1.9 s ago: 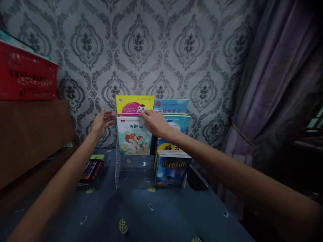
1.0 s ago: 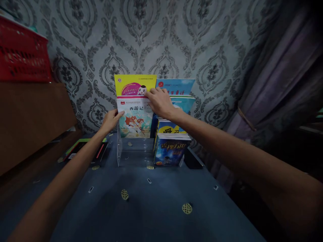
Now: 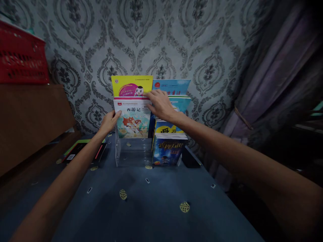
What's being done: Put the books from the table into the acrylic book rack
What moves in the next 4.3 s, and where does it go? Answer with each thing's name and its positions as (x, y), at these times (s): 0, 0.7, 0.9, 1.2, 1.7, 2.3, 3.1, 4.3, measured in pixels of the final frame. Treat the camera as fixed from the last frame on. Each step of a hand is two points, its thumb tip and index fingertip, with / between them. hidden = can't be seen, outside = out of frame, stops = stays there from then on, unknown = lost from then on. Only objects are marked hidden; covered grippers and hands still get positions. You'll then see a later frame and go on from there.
left hand: (120, 111)/(120, 116) (120, 111)/(120, 115) (120, 112)/(119, 116) (119, 112)/(118, 116) (119, 113)/(117, 115) (118, 115)/(117, 115) (118, 115)/(118, 115) (137, 110)/(141, 102)
right hand: (147, 104)/(142, 97) (154, 109)/(148, 102) (156, 115)/(149, 108) (149, 129)/(143, 125) (148, 128)/(143, 122) (146, 125)/(142, 122) stops

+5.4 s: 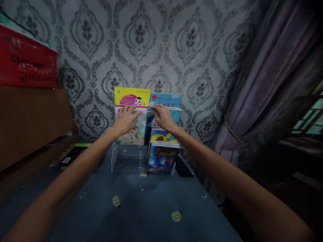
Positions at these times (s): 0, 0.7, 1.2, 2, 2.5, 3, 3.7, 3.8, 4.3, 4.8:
red and black folk culture book: (74, 156) (74, 156) (74, 156) (79, 159) (75, 162) (76, 180) (106, 214) (107, 214) (111, 209) (116, 207)
left hand: (135, 119)/(141, 112) (131, 122)/(137, 116) (101, 166)/(105, 162) (88, 167)/(84, 158) (90, 166)/(90, 159) (95, 187)/(92, 186) outside/(134, 224) (128, 222)/(129, 206) (103, 198)/(105, 190) (102, 198)/(105, 189)
right hand: (156, 112)/(149, 108) (156, 116)/(148, 111) (138, 189)/(129, 192) (137, 194)/(131, 198) (136, 195)/(130, 199) (137, 195)/(130, 199) (129, 201)/(123, 195) (129, 201)/(123, 195) (119, 209)/(113, 202) (128, 211)/(125, 194)

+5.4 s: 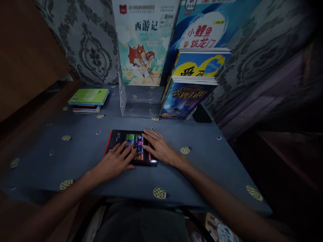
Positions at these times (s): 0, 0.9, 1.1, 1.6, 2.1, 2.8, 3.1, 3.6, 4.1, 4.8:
red and black folk culture book: (131, 147) (135, 134) (137, 142) (138, 148) (138, 148) (137, 148) (136, 149) (138, 148) (130, 143) (120, 140)
left hand: (134, 165)/(135, 151) (121, 119)/(119, 129) (125, 127)/(123, 133) (125, 134)/(126, 133) (125, 135)/(126, 130) (125, 135)/(127, 130) (125, 135)/(127, 130) (124, 135)/(127, 131) (122, 130)/(124, 126) (130, 150)/(136, 138)
right hand: (142, 146)/(139, 135) (155, 137)/(151, 132) (157, 134)/(155, 137) (151, 135)/(150, 137) (140, 136)/(135, 128) (145, 149)/(144, 134) (148, 172)/(145, 146) (128, 189)/(118, 181) (133, 176)/(128, 161) (151, 127)/(145, 124)

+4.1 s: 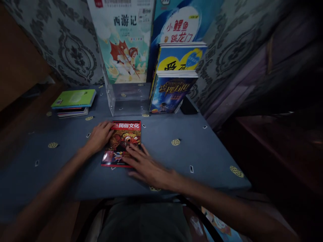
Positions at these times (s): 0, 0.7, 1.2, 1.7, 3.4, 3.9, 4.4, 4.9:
red and black folk culture book: (123, 143) (111, 140) (114, 139) (115, 139) hidden hidden (115, 141) (116, 141)
left hand: (113, 130)/(115, 126) (123, 149)/(128, 137) (128, 145)/(128, 140) (126, 144)/(127, 141) unknown
right hand: (128, 175)/(122, 160) (142, 124)/(136, 121) (140, 127)/(133, 126) (141, 125)/(134, 127) (107, 161)/(99, 165) (115, 154)/(110, 155) (136, 145)/(128, 143) (135, 146)/(129, 143)

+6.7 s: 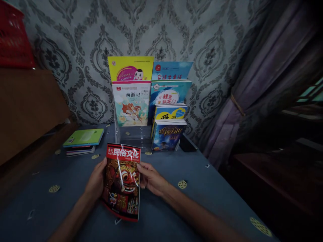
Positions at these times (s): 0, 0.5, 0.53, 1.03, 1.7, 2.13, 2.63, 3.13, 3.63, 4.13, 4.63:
white Journey to the West picture book: (132, 105) (132, 105) (132, 105) (132, 105) (132, 105) (132, 105) (132, 105) (132, 105) (132, 105) (133, 96) (136, 95)
red and black folk culture book: (123, 180) (123, 167) (123, 167) (127, 146) (132, 113) (129, 120) (129, 121) (131, 119) (132, 117) (135, 120) (135, 120)
left hand: (110, 157)/(114, 157) (111, 165)/(113, 161) (112, 167)/(113, 162) (111, 148)/(114, 145) (118, 115)/(119, 111) (116, 120)/(115, 118) (117, 117)/(114, 116) (118, 114)/(114, 115) (118, 110)/(113, 102) (119, 104)/(122, 89) (124, 93)/(129, 82)
right hand: (136, 165)/(130, 170) (139, 168)/(133, 170) (139, 169)/(134, 171) (141, 147)/(137, 144) (144, 115)/(140, 107) (141, 121)/(137, 116) (140, 125)/(140, 120) (139, 128)/(143, 116) (149, 102)/(144, 90) (155, 94)/(148, 85) (156, 95)/(150, 85)

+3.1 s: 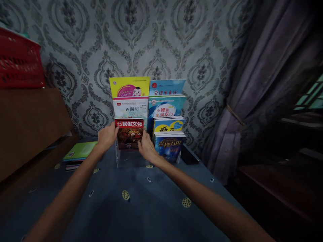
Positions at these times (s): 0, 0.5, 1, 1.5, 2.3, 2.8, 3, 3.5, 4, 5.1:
white Journey to the West picture book: (131, 110) (131, 110) (132, 111) (136, 110) (136, 117) (135, 117) (136, 117) (134, 117) stops
left hand: (118, 127)/(114, 128) (118, 124)/(114, 116) (119, 119)/(122, 105) (124, 108)/(128, 98) (125, 110)/(129, 98) (126, 109)/(128, 99) (125, 110)/(129, 99) (121, 109)/(122, 96) (116, 112)/(112, 105) (114, 109)/(114, 103)
right hand: (139, 141)/(142, 129) (147, 116)/(142, 106) (152, 109)/(146, 101) (154, 110)/(148, 100) (153, 111)/(147, 102) (154, 112)/(148, 104) (153, 114)/(148, 105) (153, 115)/(147, 106) (147, 116)/(142, 106) (146, 116)/(142, 106)

